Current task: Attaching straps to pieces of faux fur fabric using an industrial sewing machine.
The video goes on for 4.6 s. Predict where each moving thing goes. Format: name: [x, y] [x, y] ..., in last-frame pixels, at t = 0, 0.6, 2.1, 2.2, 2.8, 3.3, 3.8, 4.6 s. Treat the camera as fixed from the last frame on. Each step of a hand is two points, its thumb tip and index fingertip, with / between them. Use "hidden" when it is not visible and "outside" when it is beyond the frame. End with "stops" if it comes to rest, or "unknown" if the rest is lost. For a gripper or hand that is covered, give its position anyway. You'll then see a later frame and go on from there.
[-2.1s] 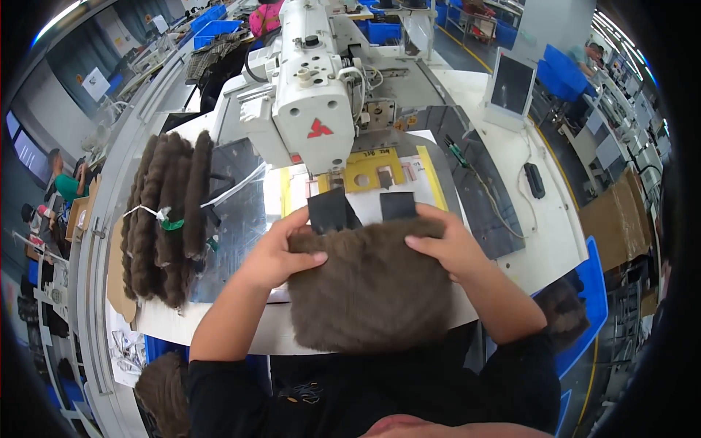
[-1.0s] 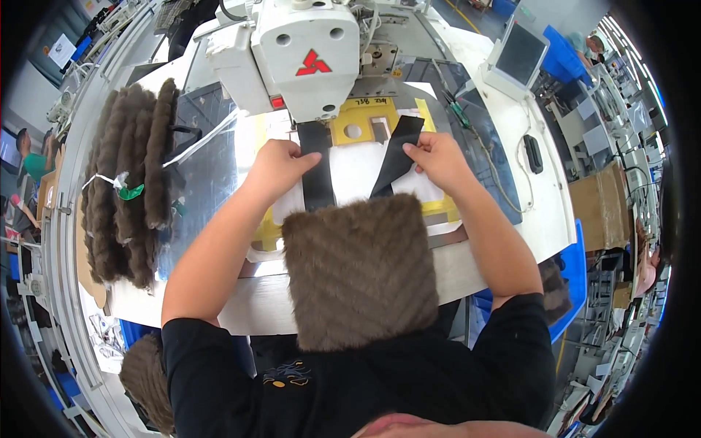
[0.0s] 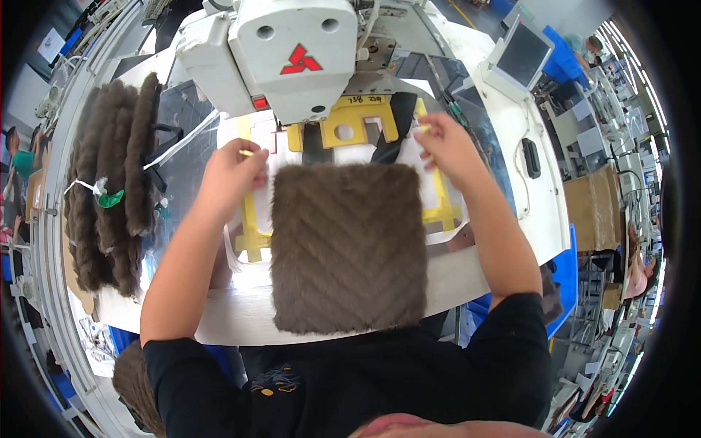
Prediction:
square brown fur panel with black ribbons: [348, 249] [348, 259] [356, 230] [358, 230] [357, 230] [352, 217] stops
left hand: [260, 151]/[256, 148] [297, 208]/[285, 179] [298, 182]/[290, 168] [299, 183]/[292, 169] [297, 188]/[288, 172] [285, 171]/[281, 152] [281, 163]/[275, 144] [272, 168]/[275, 151]
right hand: [414, 137]/[416, 125] [414, 211]/[418, 189] [391, 84]/[394, 79] [388, 77]/[390, 72] [414, 178]/[420, 164] [403, 158]/[405, 143] [403, 148]/[403, 121] [402, 150]/[401, 139]

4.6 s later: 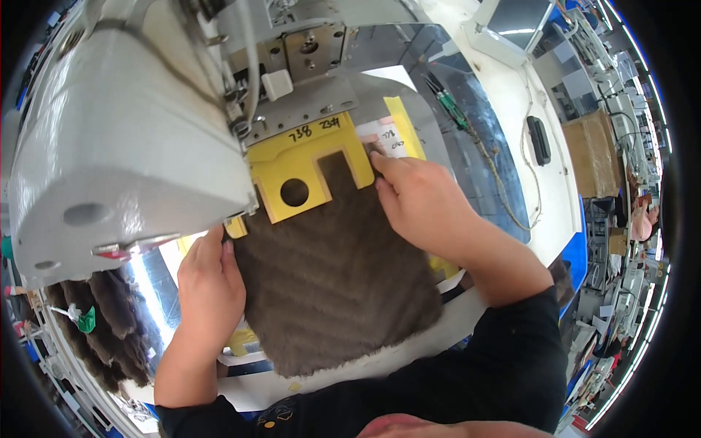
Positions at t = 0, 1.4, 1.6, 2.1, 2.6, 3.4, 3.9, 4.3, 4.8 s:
square brown fur panel with black ribbons: [333, 276] [334, 232] [327, 229] [326, 239] [329, 280] stops
long brown fur strap: [115, 307] [115, 307] [78, 251] hidden hidden [385, 390] [320, 408] [319, 399] [353, 412]
left hand: [223, 247]/[219, 224] [129, 206]/[119, 205] [96, 230]/[87, 233] [42, 270]/[48, 255] [95, 414]/[81, 321] [309, 391]/[250, 356] [325, 381]/[279, 363] [322, 370]/[290, 377] [280, 352]/[261, 322]
right hand: [381, 182]/[377, 160] [385, 164]/[379, 144] [377, 164]/[375, 150] [381, 184]/[379, 150] [334, 343]/[329, 311] [388, 322]/[388, 310] [355, 372]/[342, 369] [350, 358]/[349, 355] [344, 351]/[360, 334]

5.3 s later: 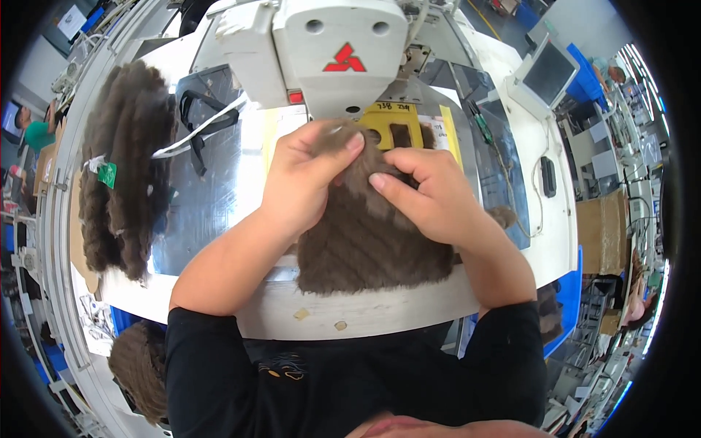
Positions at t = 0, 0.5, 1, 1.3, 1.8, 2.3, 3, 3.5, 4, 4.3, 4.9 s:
long brown fur strap: [394, 197] [389, 217] [388, 209] [378, 214] [371, 212] [362, 215] stops
left hand: [353, 139]/[358, 128] [356, 144]/[359, 153] [334, 153]/[328, 156] [324, 188]/[333, 154] [320, 192]/[328, 153] [329, 196]/[339, 172] [327, 178]/[337, 153] [327, 175]/[335, 156] stops
right hand: [376, 184]/[384, 181] [382, 178]/[363, 167] [361, 167]/[350, 155] [354, 171]/[351, 161] [352, 171]/[350, 160] [351, 166]/[353, 161] [358, 166]/[351, 155] [362, 156]/[359, 151] [363, 152]/[355, 137] [363, 154]/[349, 144] [360, 157]/[351, 149]

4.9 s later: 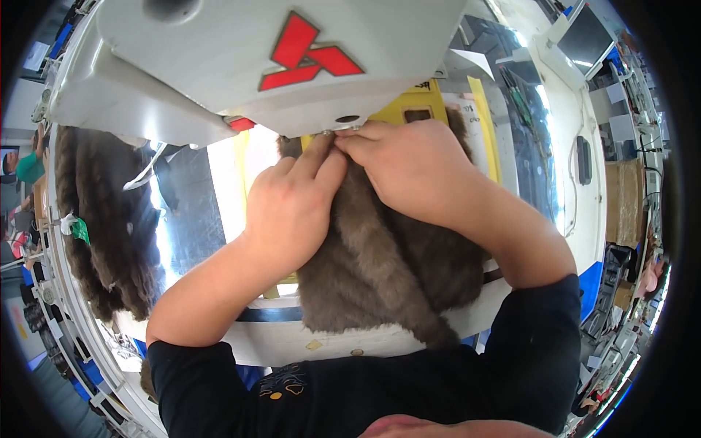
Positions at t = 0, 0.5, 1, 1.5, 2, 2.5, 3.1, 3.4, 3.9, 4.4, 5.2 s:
long brown fur strap: [375, 247] [376, 247] [389, 250] [387, 245] [390, 244] [384, 241] [368, 244] [364, 246] [359, 252] [359, 260] [367, 265]
left hand: [320, 184]/[332, 160] [324, 187]/[338, 156] [339, 224]/[364, 173] [339, 222]/[362, 181] [340, 238]/[364, 174] [337, 217]/[359, 151] [324, 212]/[340, 138] [314, 209]/[326, 134] [305, 204]/[319, 134] [298, 217]/[319, 149] [316, 235]/[333, 166]
right hand: [370, 159]/[356, 146] [371, 158]/[365, 152] [376, 155]/[370, 149] [386, 141]/[366, 135] [397, 127]/[367, 124] [388, 112]/[364, 111] [382, 100]/[356, 98] [386, 144]/[350, 140] [376, 148]/[346, 147] [375, 163]/[351, 161] [391, 174]/[378, 177]

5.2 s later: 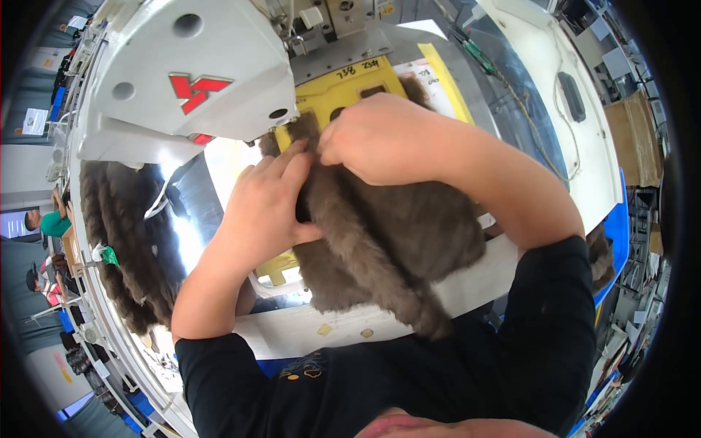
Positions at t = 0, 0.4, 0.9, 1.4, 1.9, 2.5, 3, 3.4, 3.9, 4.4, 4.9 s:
long brown fur strap: [358, 243] [355, 249] [343, 255] [224, 317] [260, 317] [284, 261] [291, 263] [289, 277] [284, 277] [317, 254] [315, 260]
left hand: [309, 224]/[307, 159] [308, 229]/[302, 159] [363, 295]/[370, 278] [256, 388]/[211, 360] [310, 389]/[301, 395] [389, 353]/[385, 292] [361, 237]/[352, 220] [351, 243]/[317, 244] [361, 235]/[323, 230] [312, 192]/[337, 157] [294, 175]/[308, 147]
right hand: [359, 154]/[351, 160] [345, 154]/[332, 159] [333, 142]/[327, 144] [325, 189]/[314, 188] [303, 320]/[330, 320] [389, 354]/[409, 338] [371, 211]/[367, 166] [343, 271]/[327, 227] [358, 213]/[356, 177] [326, 128]/[333, 118] [316, 126]/[331, 107]

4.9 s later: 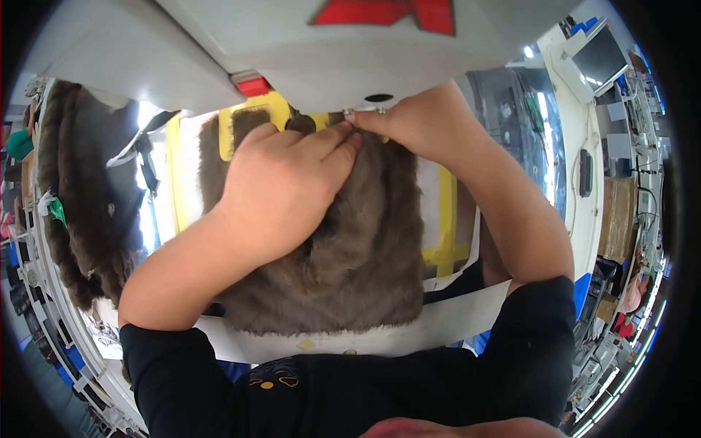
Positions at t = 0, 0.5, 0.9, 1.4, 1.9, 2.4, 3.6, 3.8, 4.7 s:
left hand: [321, 168]/[348, 140] [319, 150]/[342, 133] [320, 154]/[338, 137] [322, 156]/[341, 139] [318, 158]/[337, 139] [325, 157]/[341, 138] [321, 161]/[335, 143] [325, 160]/[339, 142] [331, 173]/[351, 142]
right hand: [358, 117]/[379, 101] [367, 103]/[372, 86] [366, 96]/[371, 84] [399, 122]/[367, 112] [398, 113]/[370, 105] [409, 142]/[369, 133] [393, 147]/[385, 147] [396, 146]/[390, 146] [409, 118]/[374, 118]

